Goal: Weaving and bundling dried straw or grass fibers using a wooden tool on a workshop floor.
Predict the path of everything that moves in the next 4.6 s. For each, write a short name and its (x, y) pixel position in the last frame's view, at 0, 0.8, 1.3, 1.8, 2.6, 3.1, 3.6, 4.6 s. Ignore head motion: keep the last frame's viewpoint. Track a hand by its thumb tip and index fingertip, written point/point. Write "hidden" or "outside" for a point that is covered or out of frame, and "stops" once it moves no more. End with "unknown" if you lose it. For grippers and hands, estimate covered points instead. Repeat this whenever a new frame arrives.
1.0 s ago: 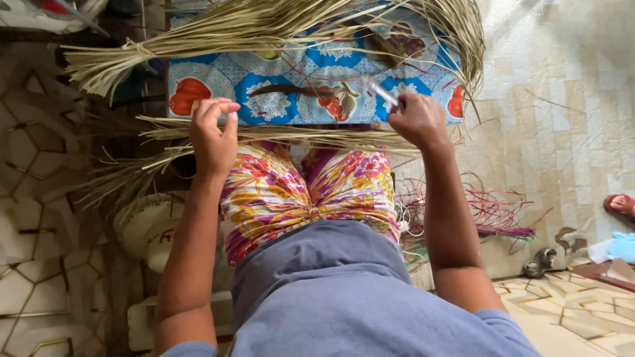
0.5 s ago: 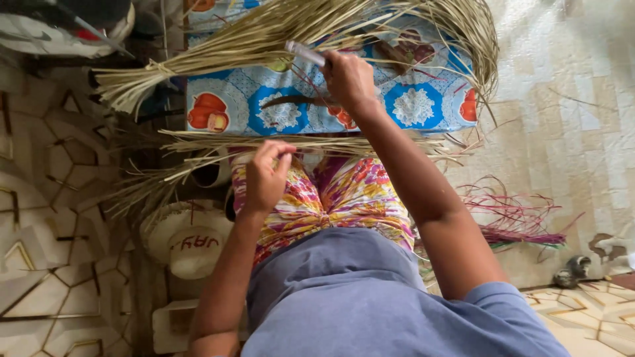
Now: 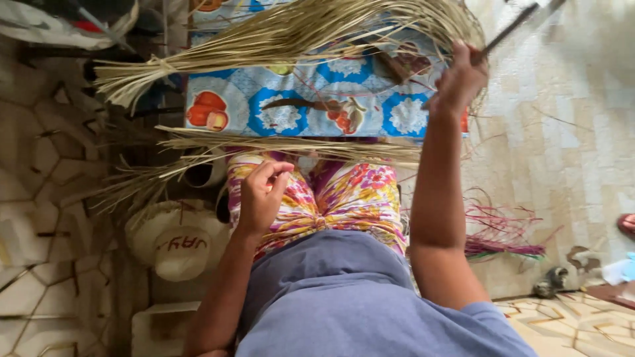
flat dark wooden scraping tool: (488, 50) (502, 174) (416, 182) (384, 205) (479, 152) (400, 236) (448, 167) (372, 167)
single dried straw strand: hidden (437, 174) (459, 152) (407, 172) (394, 211) (338, 187) (364, 199) (352, 205)
left hand: (288, 170)/(295, 167) (319, 221)/(306, 235) (378, 191)/(385, 180) (362, 204)/(353, 210) (340, 261)/(333, 272) (325, 205)/(330, 211) (337, 234)/(338, 244) (348, 220)/(345, 226)
right hand: (448, 44)/(446, 48) (457, 162)/(463, 171) (385, 174)/(384, 186) (365, 199)/(362, 200) (461, 140)/(456, 171) (367, 228)/(357, 178) (404, 154)/(401, 155) (349, 167)/(370, 195)

